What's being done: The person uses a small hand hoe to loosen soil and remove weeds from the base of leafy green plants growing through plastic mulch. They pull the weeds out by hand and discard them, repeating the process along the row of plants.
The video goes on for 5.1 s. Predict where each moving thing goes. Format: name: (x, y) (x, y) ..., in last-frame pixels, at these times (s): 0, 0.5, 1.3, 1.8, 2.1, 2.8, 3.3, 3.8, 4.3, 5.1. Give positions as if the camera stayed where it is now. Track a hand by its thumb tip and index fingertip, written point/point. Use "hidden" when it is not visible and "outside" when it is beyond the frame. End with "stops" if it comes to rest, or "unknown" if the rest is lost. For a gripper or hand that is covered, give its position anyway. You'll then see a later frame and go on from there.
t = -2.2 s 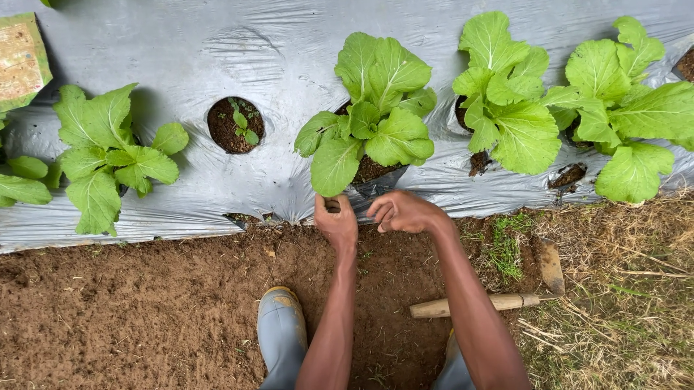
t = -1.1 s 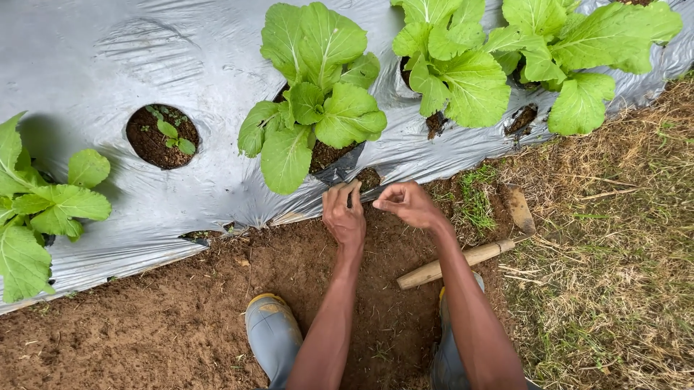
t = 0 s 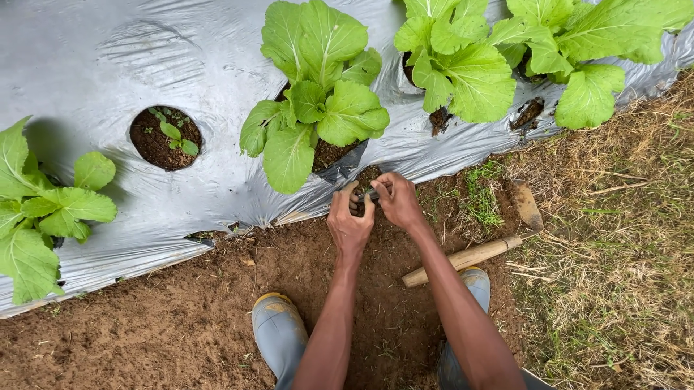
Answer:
clump of green grassy weeds: (481, 198) (481, 198) (481, 198) (481, 198) (481, 198) (481, 198) (481, 198) (481, 198) (481, 198) (498, 204)
left hand: (363, 197)/(357, 186) (368, 198)/(367, 194) (362, 203)/(365, 209) (349, 187)/(349, 185) (319, 174)/(315, 175) (318, 165)/(326, 177) (354, 185)/(356, 196) (363, 187)/(371, 197) (446, 204)/(447, 211) (519, 206)/(523, 183)
right hand: (375, 188)/(373, 188) (379, 184)/(380, 173) (380, 193)/(379, 188) (373, 158)/(374, 151) (343, 155)/(348, 148) (368, 149)/(364, 143) (358, 143)/(365, 145) (385, 139)/(384, 147) (500, 213)/(510, 212) (488, 242)/(494, 255)

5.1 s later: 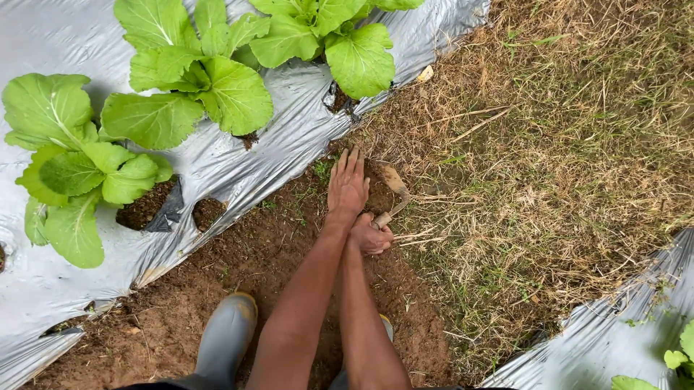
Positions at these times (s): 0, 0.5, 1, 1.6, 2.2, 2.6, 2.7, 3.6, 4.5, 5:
small hand hoe with wooden handle: (374, 230) (374, 216) (383, 201) (386, 202) (385, 189) (403, 205) (405, 202) (408, 215) (420, 225) (396, 227)
clump of green grassy weeds: (344, 185) (353, 185) (336, 186) (355, 205) (351, 204) (351, 204) (351, 204) (357, 197) (367, 201) (355, 203)
left hand: (366, 179)/(362, 153) (357, 184)/(362, 177) (335, 174)/(344, 171) (345, 194)/(350, 182) (328, 182)/(330, 163) (349, 175)/(353, 158) (349, 185)/(357, 170) (364, 214)/(343, 175) (376, 205)/(370, 186) (368, 208)/(365, 194)
right hand: (369, 218)/(382, 228) (377, 198)/(394, 202) (383, 185)/(388, 184) (382, 188)/(389, 191) (384, 175)/(389, 175) (394, 194)/(402, 193) (401, 187)/(409, 187) (402, 199)/(409, 203) (426, 207)/(425, 209) (402, 209)/(397, 213)

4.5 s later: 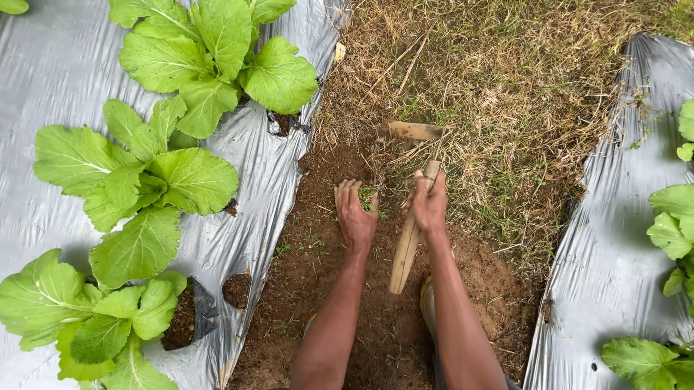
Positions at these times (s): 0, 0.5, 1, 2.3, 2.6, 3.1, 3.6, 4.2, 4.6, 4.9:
small hand hoe with wooden handle: (424, 193) (406, 206) (418, 206) (397, 211) (383, 215) (385, 226) (354, 225) (375, 206) (395, 201) (395, 215)
clump of green grassy weeds: (368, 199) (359, 206) (376, 227) (357, 257) (357, 257) (357, 257) (357, 257) (357, 257) (357, 257) (386, 237)
left hand: (375, 196)/(361, 184) (370, 203)/(360, 193) (390, 223)/(376, 204) (334, 239)/(334, 232) (320, 241)/(305, 236) (327, 253)/(327, 250) (286, 258)/(284, 253) (337, 267)/(308, 264) (352, 237)/(329, 220) (384, 229)/(372, 211)
right hand: (419, 175)/(419, 176) (400, 188)/(397, 194) (411, 191)/(408, 196) (380, 205)/(388, 210) (366, 199)/(369, 207) (363, 228)/(367, 221) (338, 228)/(338, 225) (353, 202)/(360, 206) (374, 192)/(377, 195) (376, 210)/(385, 212)

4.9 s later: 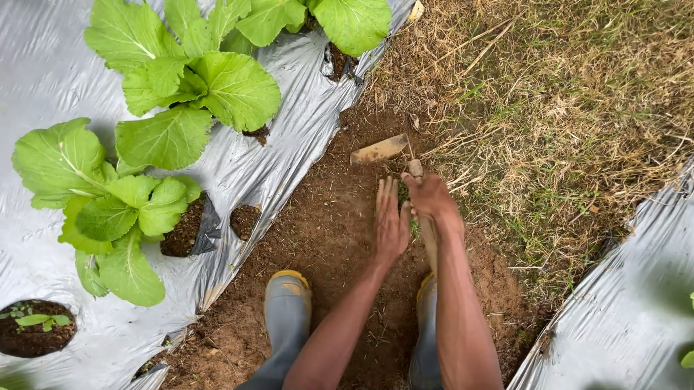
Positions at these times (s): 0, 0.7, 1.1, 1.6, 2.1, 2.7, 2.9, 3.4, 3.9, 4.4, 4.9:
small hand hoe with wooden handle: (421, 192) (451, 201) (451, 212) (467, 184) (464, 202) (476, 253) (459, 242) (456, 254) (445, 262) (450, 257) (452, 238)
clump of green grassy weeds: (408, 208) (419, 233) stops
left hand: (405, 203)/(398, 182) (402, 188)/(390, 163) (393, 184)/(390, 164) (420, 176)/(420, 163) (418, 183)/(418, 173) (431, 197)/(433, 194) (435, 210)/(437, 208) (427, 207)/(429, 204) (420, 211)/(424, 202) (392, 169)/(388, 158) (376, 175)/(376, 172)
right hand: (403, 181)/(411, 187) (441, 179)/(436, 191) (448, 189)/(439, 200) (469, 164)/(461, 172) (467, 179)/(460, 188) (491, 231)/(478, 233) (468, 222)/(455, 230) (463, 234)/(454, 240) (445, 242)/(438, 248) (457, 241)/(449, 244) (453, 219)/(449, 224)

